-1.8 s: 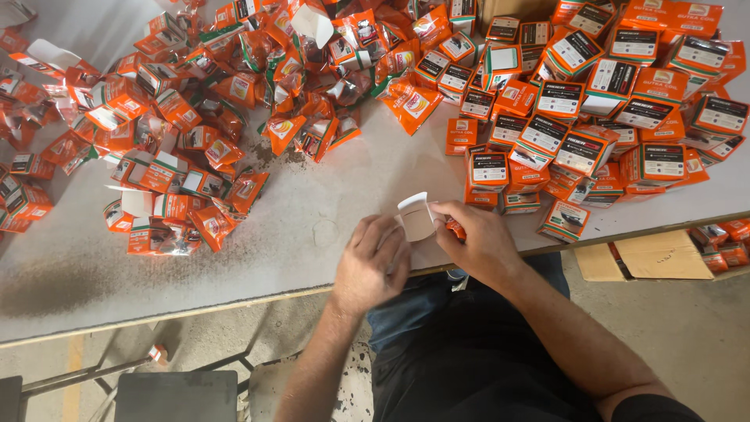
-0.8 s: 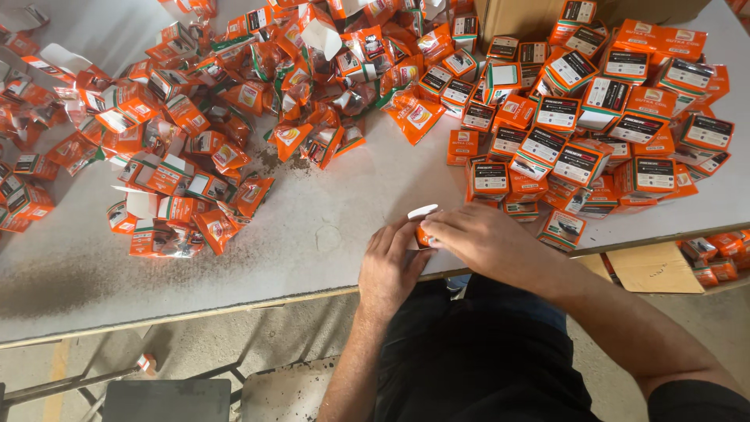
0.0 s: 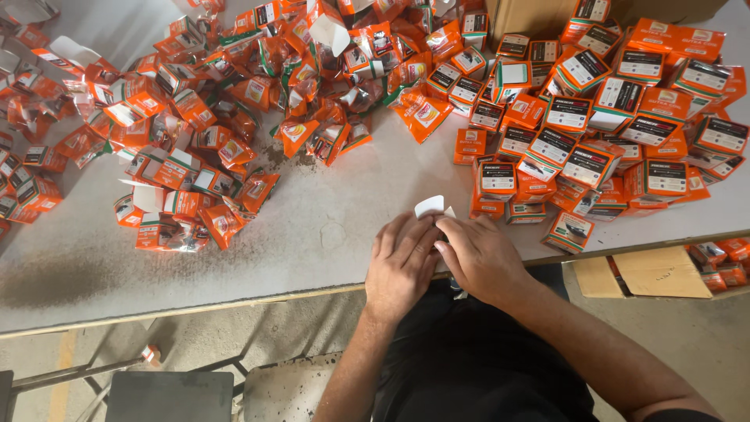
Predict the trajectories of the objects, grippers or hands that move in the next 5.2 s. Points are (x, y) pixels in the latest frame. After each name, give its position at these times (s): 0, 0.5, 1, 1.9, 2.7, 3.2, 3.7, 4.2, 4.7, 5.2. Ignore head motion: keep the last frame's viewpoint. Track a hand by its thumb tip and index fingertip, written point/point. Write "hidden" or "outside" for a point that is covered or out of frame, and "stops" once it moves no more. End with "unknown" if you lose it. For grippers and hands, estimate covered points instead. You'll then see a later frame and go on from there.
small orange carton: (430, 223) (432, 226) (438, 236) (673, 44) (643, 45) stops
orange plastic packet: (329, 140) (329, 140) (329, 140) (329, 140) (383, 227) (433, 250) (446, 237) (455, 238) (465, 239) (419, 245)
left hand: (433, 255)/(431, 231) (433, 259)/(428, 237) (433, 256)/(412, 241) (404, 241)/(394, 217) (364, 223)/(378, 210) (184, 146)/(157, 111) (414, 275)/(410, 239) (392, 258)/(398, 243) (430, 257)/(411, 227) (432, 259)/(421, 223)
right hand: (440, 244)/(438, 219) (443, 253)/(436, 233) (442, 250)/(437, 232) (663, 91)/(683, 66) (383, 242)/(370, 214) (417, 244)/(404, 223) (428, 242)/(435, 225) (422, 231)/(427, 217) (453, 253)/(459, 218) (444, 260)/(423, 240)

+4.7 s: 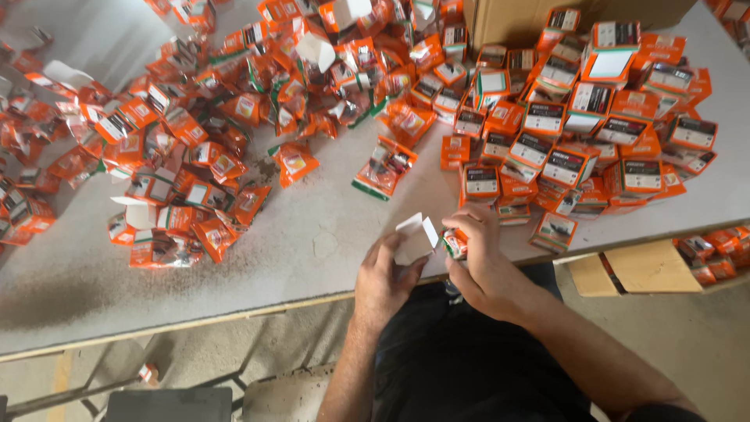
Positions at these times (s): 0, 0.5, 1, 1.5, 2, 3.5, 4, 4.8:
orange plastic packet: (455, 243) (410, 250) (419, 249) (413, 245) (428, 234) hidden hidden hidden
small orange carton: (414, 239) (411, 238) (414, 238) (415, 237) (425, 231) (459, 266) (503, 214) (508, 215)
orange packet with green edge: (383, 168) (383, 168) (383, 168) (383, 168) (383, 168) (383, 168) (383, 168) (411, 248)
small orange carton: (553, 232) (553, 232) (553, 232) (553, 232) (553, 232) (553, 232) (550, 215) (549, 220)
small orange carton: (566, 166) (566, 166) (566, 166) (566, 166) (566, 166) (566, 166) (561, 151) (565, 158)
small orange carton: (479, 182) (479, 182) (479, 182) (479, 182) (479, 182) (479, 182) (483, 162) (486, 163)
left hand: (423, 263)/(403, 234) (425, 265)/(412, 229) (424, 263)/(413, 233) (425, 265)/(398, 242) (418, 260)/(419, 237) (457, 290)/(433, 240) (511, 246)/(466, 164) (238, 158)/(236, 148)
right hand: (444, 258)/(448, 222) (435, 265)/(413, 245) (431, 257)/(418, 237) (427, 258)/(416, 244) (443, 253)/(444, 216) (466, 281)/(455, 268) (504, 234)/(526, 191) (406, 251)/(401, 239)

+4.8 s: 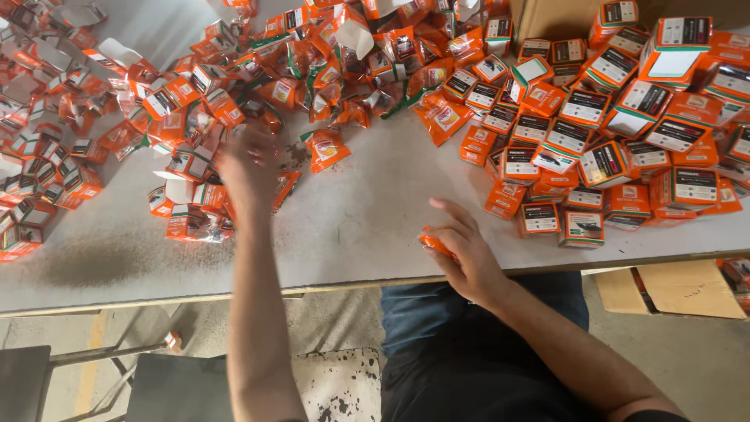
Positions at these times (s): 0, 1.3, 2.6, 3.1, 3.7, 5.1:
orange packet with green edge: (436, 244) (474, 255) (456, 239) (454, 252) hidden hidden
small orange carton: hidden (443, 251) (446, 238) (453, 237) (457, 233) (456, 247)
left hand: (272, 143)/(270, 132) (438, 284)/(432, 250) (453, 267)/(441, 223) (463, 265)/(453, 232) (451, 269)/(453, 245) (447, 272)/(448, 260)
right hand: (429, 247)/(425, 234) (450, 256)/(458, 234) (452, 264)/(443, 240) (457, 248)/(461, 236) (462, 260)/(456, 230) (463, 277)/(457, 252)

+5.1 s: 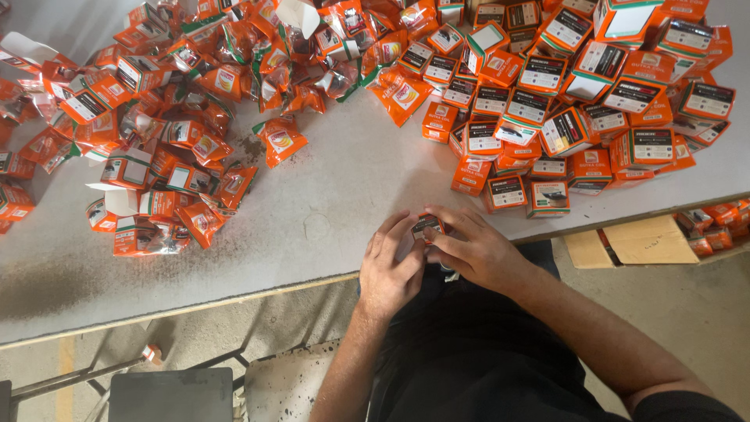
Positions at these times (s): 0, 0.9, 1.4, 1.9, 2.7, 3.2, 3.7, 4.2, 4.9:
small orange carton: (427, 230) (537, 181) stops
orange plastic packet: (280, 140) (277, 143) (420, 240) (422, 234) (435, 225) (443, 220) (446, 231) (417, 230) (424, 230)
small orange carton: (125, 170) (125, 170) (125, 170) (178, 140) (398, 223) (402, 214) (408, 221) (417, 220) (424, 222)
left hand: (421, 254)/(421, 242) (295, 145)/(287, 145) (220, 159)/(208, 136) (189, 147)/(167, 122) (384, 241)/(382, 228) (407, 238)/(391, 211) (411, 244)/(391, 206) (430, 247)/(417, 210) (433, 250)/(414, 218)
right hand: (438, 257)/(429, 233) (519, 243)/(524, 232) (422, 234)/(407, 216) (408, 258)/(405, 236) (427, 220)/(425, 213) (430, 223)/(435, 197) (443, 249)/(455, 218) (446, 237)/(427, 216) (445, 246)/(433, 215)

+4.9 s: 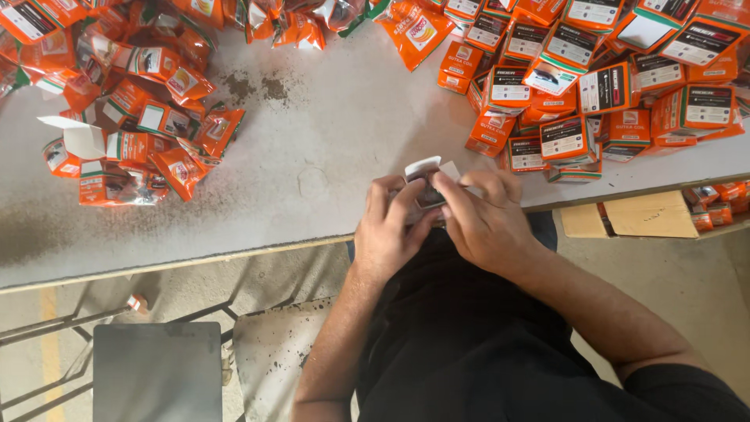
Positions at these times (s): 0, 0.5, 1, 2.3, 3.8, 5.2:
small orange carton: (429, 184) (434, 183) (432, 190) (453, 129) (453, 116) (453, 116)
orange plastic packet: hidden hidden hidden hidden (322, 115) (469, 149)
left hand: (433, 213)/(416, 179) (427, 211)/(426, 189) (427, 211)/(414, 203) (434, 152)/(439, 138) (328, 124)/(303, 93) (373, 190)/(336, 142)
right hand: (448, 210)/(438, 177) (457, 207)/(463, 165) (442, 196)/(437, 171) (443, 206)/(440, 191) (401, 199)/(409, 203) (415, 143)/(447, 79)

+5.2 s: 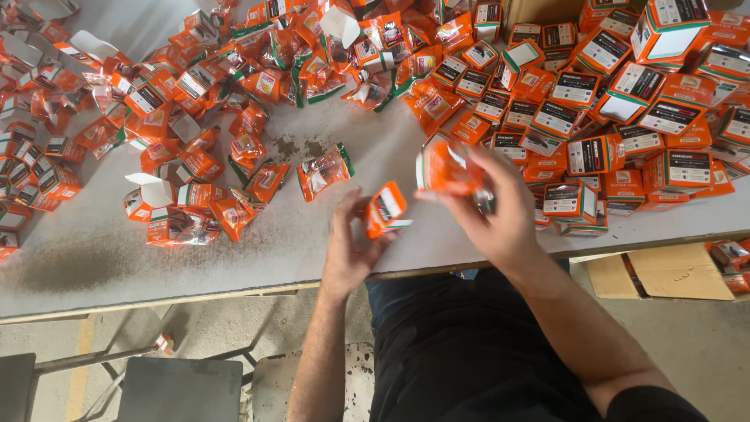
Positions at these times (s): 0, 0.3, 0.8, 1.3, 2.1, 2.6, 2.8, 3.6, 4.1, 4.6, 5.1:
orange plastic packet: (482, 199) (447, 219) hidden hidden (437, 229) (443, 235) (437, 230) hidden hidden hidden hidden
small orange carton: (386, 211) (407, 234) (430, 238) (437, 233) (436, 222) (441, 226) (436, 222) (445, 231) (442, 234) (437, 116) hidden
small orange carton: (443, 168) (335, 122) (335, 122) (335, 122) (335, 122) (335, 122) (335, 122) (335, 122) (335, 122) (335, 122) hidden
left hand: (396, 236)/(364, 192) (404, 252)/(397, 219) (411, 262)/(420, 242) (442, 255)/(427, 232) (445, 251)/(430, 213) (450, 250)/(433, 219) (446, 252)/(423, 226) (446, 254)/(434, 237) (445, 256)/(435, 236) (436, 143)/(432, 117) (365, 90)/(360, 77)
right hand: (434, 194)/(461, 141) (416, 219)/(414, 190) (445, 230)/(442, 218) (448, 230)/(455, 216) (435, 244)/(441, 222) (452, 234)/(448, 218) (442, 245)/(442, 220) (449, 238)/(452, 210) (446, 247)/(446, 234) (456, 252)/(458, 225) (454, 248)/(455, 234)

